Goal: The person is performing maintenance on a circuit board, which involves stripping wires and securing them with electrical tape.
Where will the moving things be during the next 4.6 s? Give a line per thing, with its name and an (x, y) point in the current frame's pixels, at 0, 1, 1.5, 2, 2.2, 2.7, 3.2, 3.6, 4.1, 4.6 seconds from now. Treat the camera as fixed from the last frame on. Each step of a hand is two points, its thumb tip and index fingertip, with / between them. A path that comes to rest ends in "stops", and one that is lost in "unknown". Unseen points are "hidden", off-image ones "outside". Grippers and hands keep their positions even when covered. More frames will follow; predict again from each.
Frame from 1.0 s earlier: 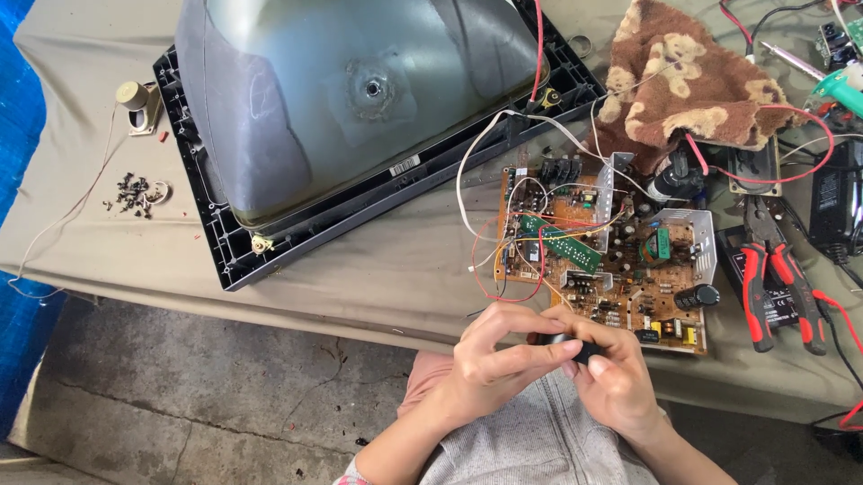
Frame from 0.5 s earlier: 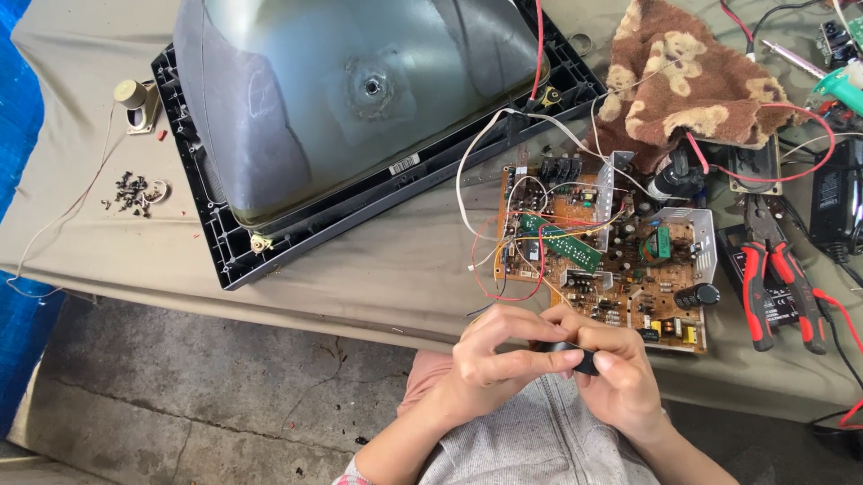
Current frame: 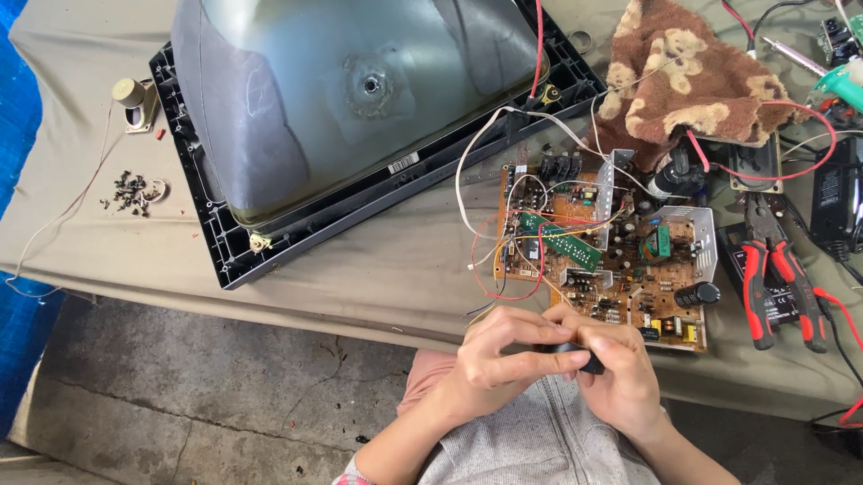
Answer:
roll of black electrical tape: (577, 357) (571, 340) (567, 341) (567, 342) (567, 345) (567, 345) (563, 364) (561, 402) (561, 394) (566, 392)
left hand: (559, 353)/(577, 354) (545, 346)/(544, 334) (539, 363)/(545, 330) (539, 355)/(545, 336) (537, 345)/(539, 339) (536, 359)/(544, 334) (528, 369)/(538, 356) (548, 413)/(549, 394) (546, 375)/(537, 382) (531, 378)/(542, 387)
right hand: (589, 338)/(593, 381) (545, 357)/(557, 359) (561, 375)/(560, 365) (557, 374)/(561, 362) (556, 379)/(560, 364) (554, 383)/(558, 365) (582, 383)/(570, 394) (561, 363)/(568, 412) (553, 353)/(568, 404) (564, 340)/(538, 378)

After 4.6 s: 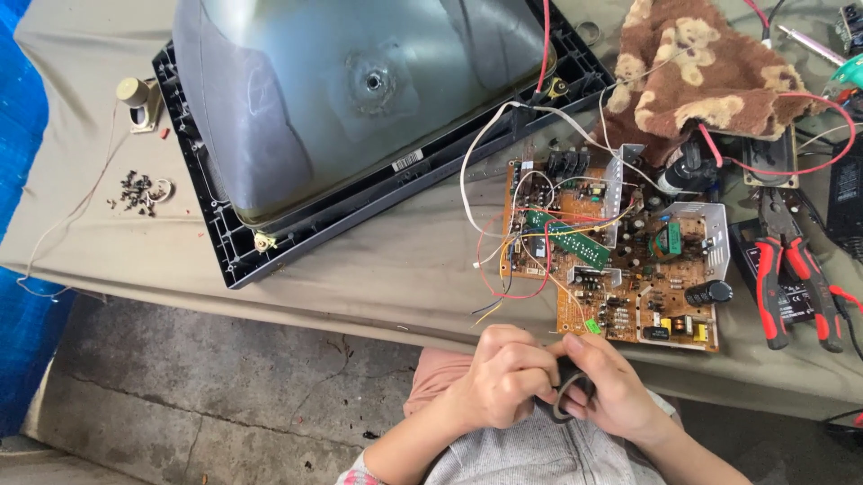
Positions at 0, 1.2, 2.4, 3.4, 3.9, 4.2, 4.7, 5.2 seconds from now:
roll of black electrical tape: (572, 392) (555, 362) (544, 326) (412, 333) (420, 312) (423, 310) (427, 305) (437, 301)
red and black pliers: (786, 260) (786, 260) (786, 260) (786, 260) (786, 260) (786, 260) (778, 267) (859, 309)
left hand: (535, 378)/(547, 387) (479, 340)/(475, 351) (502, 337)/(495, 337) (380, 350)/(385, 354) (386, 331)/(390, 342) (387, 331)/(392, 343) (390, 328)/(397, 339) (400, 325)/(408, 334)
right hand: (570, 338)/(543, 376) (571, 312)/(543, 366) (574, 314)/(542, 325) (807, 317)/(759, 299) (748, 296)/(800, 290) unknown

